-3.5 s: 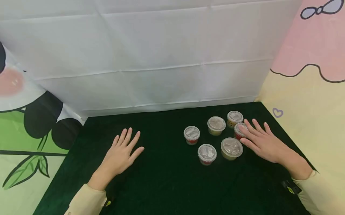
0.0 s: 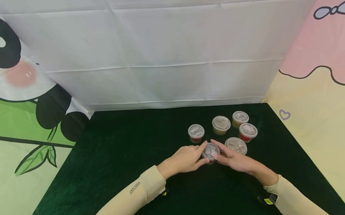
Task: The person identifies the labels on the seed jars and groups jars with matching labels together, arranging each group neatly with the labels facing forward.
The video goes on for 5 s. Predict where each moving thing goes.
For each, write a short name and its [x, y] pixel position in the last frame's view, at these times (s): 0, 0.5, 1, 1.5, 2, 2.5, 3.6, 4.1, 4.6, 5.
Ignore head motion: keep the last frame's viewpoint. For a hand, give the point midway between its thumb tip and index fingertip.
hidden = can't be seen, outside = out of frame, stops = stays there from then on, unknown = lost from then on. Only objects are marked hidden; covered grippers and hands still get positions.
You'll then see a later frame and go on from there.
small seed jar with red label: [210, 153] [204, 147] [189, 140] [183, 134] [174, 120] [171, 119] [171, 121] stops
left hand: [203, 150] [196, 145] [181, 137] [175, 131] [167, 114] [163, 110] [161, 113] stops
right hand: [208, 147] [202, 143] [187, 136] [181, 129] [173, 114] [170, 111] [169, 114] stops

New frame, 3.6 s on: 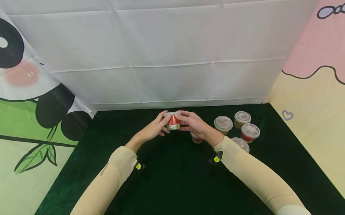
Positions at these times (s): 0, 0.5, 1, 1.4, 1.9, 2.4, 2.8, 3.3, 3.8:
small seed jar with red label: [173, 121] [173, 121] [172, 121] [171, 122] [170, 120] [169, 120] [169, 120] [167, 121] [165, 121]
left hand: [163, 113] [163, 113] [164, 114] [163, 114] [160, 112] [160, 113] [159, 114] [157, 115] [154, 115]

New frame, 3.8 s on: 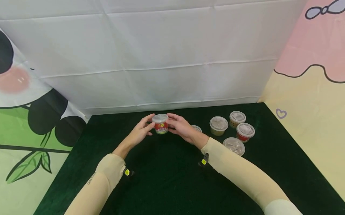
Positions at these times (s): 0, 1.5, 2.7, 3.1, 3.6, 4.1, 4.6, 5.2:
small seed jar with red label: [161, 124] [144, 122] stops
left hand: [150, 118] [135, 118] [135, 119] [139, 114] [165, 117] [183, 129] [187, 131] [187, 131]
right hand: [162, 117] [144, 118] [145, 123] [149, 118] [170, 113] [190, 122] [193, 128] [193, 128]

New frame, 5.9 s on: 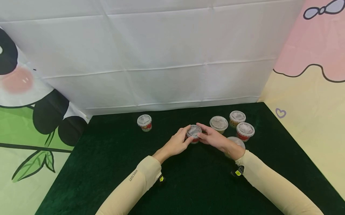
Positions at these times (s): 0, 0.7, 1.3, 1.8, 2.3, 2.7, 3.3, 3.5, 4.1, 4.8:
small seed jar with red label: [194, 134] [194, 134] [192, 133] [184, 126] [176, 125] [175, 126] [174, 127] [175, 127] [174, 128] [172, 127]
left hand: [187, 130] [187, 130] [185, 129] [176, 122] [167, 121] [167, 122] [167, 123] [166, 123] [166, 123] [163, 122]
right hand: [193, 128] [193, 128] [192, 127] [184, 120] [176, 119] [176, 120] [175, 121] [174, 121] [174, 121] [172, 120]

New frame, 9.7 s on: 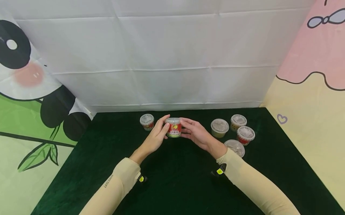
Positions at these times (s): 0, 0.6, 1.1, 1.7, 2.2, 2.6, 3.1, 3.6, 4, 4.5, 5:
small seed jar with red label: [174, 127] [172, 127] [166, 123] stops
left hand: [164, 119] [162, 120] [157, 116] [156, 119] [156, 118] [155, 119] [155, 121] [155, 121] [155, 121] [155, 120] [187, 127]
right hand: [175, 120] [172, 119] [165, 115] [161, 116] [161, 116] [162, 116] [162, 117] [162, 118] [162, 118] [165, 117] [194, 123]

